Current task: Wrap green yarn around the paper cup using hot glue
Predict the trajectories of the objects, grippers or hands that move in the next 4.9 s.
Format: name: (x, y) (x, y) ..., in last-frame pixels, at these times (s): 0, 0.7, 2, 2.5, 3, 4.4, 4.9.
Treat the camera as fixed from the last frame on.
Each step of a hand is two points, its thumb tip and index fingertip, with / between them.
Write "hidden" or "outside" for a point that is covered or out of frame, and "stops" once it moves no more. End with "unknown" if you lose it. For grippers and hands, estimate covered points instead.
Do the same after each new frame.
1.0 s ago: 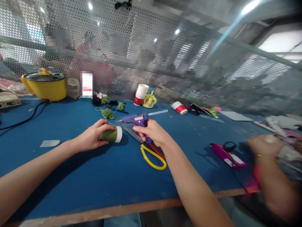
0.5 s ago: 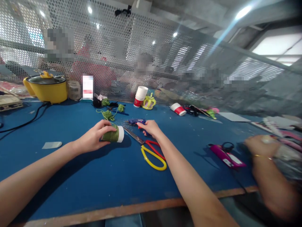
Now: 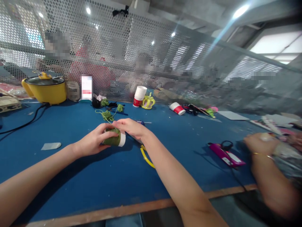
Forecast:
left hand: (110, 143)/(118, 135) (113, 146)/(116, 129) (113, 145)/(117, 131) (113, 143)/(118, 130) (114, 145)/(116, 126) (114, 149)/(117, 132) (113, 147)/(116, 132)

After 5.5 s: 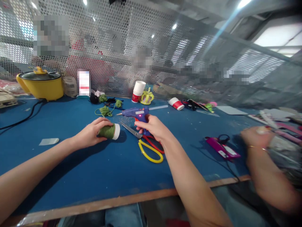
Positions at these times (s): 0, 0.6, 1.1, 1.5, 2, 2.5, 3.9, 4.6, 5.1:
blue hot glue gun: (138, 114) (136, 119) (135, 120) (134, 122) (133, 123) (134, 121) (133, 122) (132, 123) (132, 124)
right hand: (135, 122)/(137, 121) (131, 127)/(136, 132) (130, 129)/(135, 133) (130, 131)/(135, 134) (130, 132)/(133, 135) (130, 130)/(134, 132) (131, 130)/(134, 133) (130, 131)/(132, 134) (130, 133)/(132, 134)

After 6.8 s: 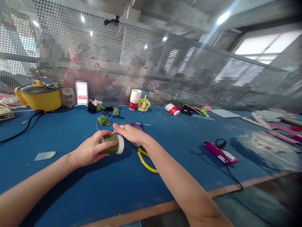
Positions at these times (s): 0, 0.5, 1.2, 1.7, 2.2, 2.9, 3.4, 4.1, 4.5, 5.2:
paper cup wrapped in green yarn: (113, 144) (114, 146) (113, 145) (114, 146) (115, 144) (111, 138) (108, 136) (111, 135) (110, 139) (113, 145)
left hand: (108, 151)/(116, 143) (108, 152)/(117, 144) (110, 152)/(116, 138) (112, 155)/(114, 137) (113, 154)/(115, 138) (112, 148)/(109, 131) (109, 136)/(107, 129) (111, 146)/(109, 128) (110, 147)/(110, 130) (111, 153)/(115, 139)
right hand: (113, 127)/(113, 137) (114, 130)/(116, 132) (115, 129)/(118, 131) (119, 126)/(119, 124) (117, 129)/(116, 126) (121, 121)/(120, 123) (114, 127)/(115, 133) (117, 124)/(118, 134) (117, 125)/(118, 130) (116, 131)/(119, 136)

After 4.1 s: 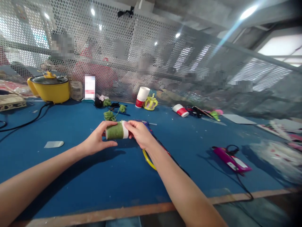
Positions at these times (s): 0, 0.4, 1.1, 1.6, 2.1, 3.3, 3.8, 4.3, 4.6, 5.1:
paper cup wrapped in green yarn: (117, 131) (116, 134) (119, 140) (120, 145) (120, 147) (113, 135) (114, 135) (113, 135) (112, 134) (112, 133)
blue hot glue gun: (145, 124) (145, 124) (145, 124) (145, 124) hidden (140, 127) (139, 128) (140, 129) (140, 130) (138, 132)
left hand: (117, 141)/(115, 123) (116, 142)/(116, 126) (117, 148)/(122, 134) (118, 151)/(119, 136) (118, 154)/(122, 138) (113, 142)/(115, 128) (113, 142)/(115, 128) (113, 141)/(113, 127) (113, 140)/(112, 126) (113, 138)/(111, 126)
right hand: (125, 120)/(125, 130) (124, 121)/(124, 126) (122, 127)/(125, 132) (122, 123)/(123, 122) (124, 121)/(123, 121) (135, 135)/(138, 139) (134, 135)/(138, 141) (135, 137)/(139, 142) (135, 139)/(140, 144) (135, 141)/(140, 146)

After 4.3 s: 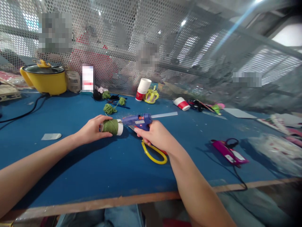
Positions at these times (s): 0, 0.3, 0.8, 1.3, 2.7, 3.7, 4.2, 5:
left hand: (113, 133)/(113, 119) (112, 132)/(111, 119) (112, 130)/(110, 118) (113, 133)/(113, 119) (113, 133)/(114, 119) (113, 132)/(114, 118) (113, 133)/(114, 118) (111, 126)/(109, 115)

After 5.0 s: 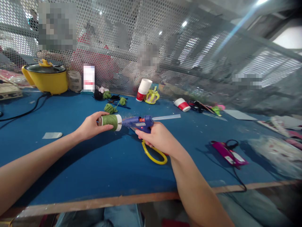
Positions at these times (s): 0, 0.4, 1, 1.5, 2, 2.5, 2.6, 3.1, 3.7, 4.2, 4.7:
paper cup wrapped in green yarn: (111, 122) (112, 123) (114, 126) (116, 127) (114, 124) (118, 130) (120, 134) (122, 136) (122, 134) (119, 135) (121, 138)
blue hot glue gun: (141, 123) (141, 122) (142, 120) (142, 119) (145, 110) (145, 113) (145, 114) (145, 117) hidden hidden hidden
left hand: (111, 126)/(109, 115) (113, 127)/(110, 115) (113, 134)/(115, 119) (113, 135)/(118, 121) (113, 131)/(114, 116) (115, 138)/(121, 123) (116, 141)/(124, 128) (115, 141)/(126, 133) (117, 141)/(124, 124) (118, 139)/(117, 125) (118, 144)/(119, 129)
right hand: (137, 131)/(141, 137) (137, 130)/(141, 136) (137, 128)/(141, 135) (136, 127)/(140, 133) (143, 112)/(143, 118) (128, 110)/(129, 117) (122, 110)/(122, 123) (117, 125)/(118, 125) (124, 116)/(126, 119) (132, 109)/(132, 108) (129, 111)/(129, 110)

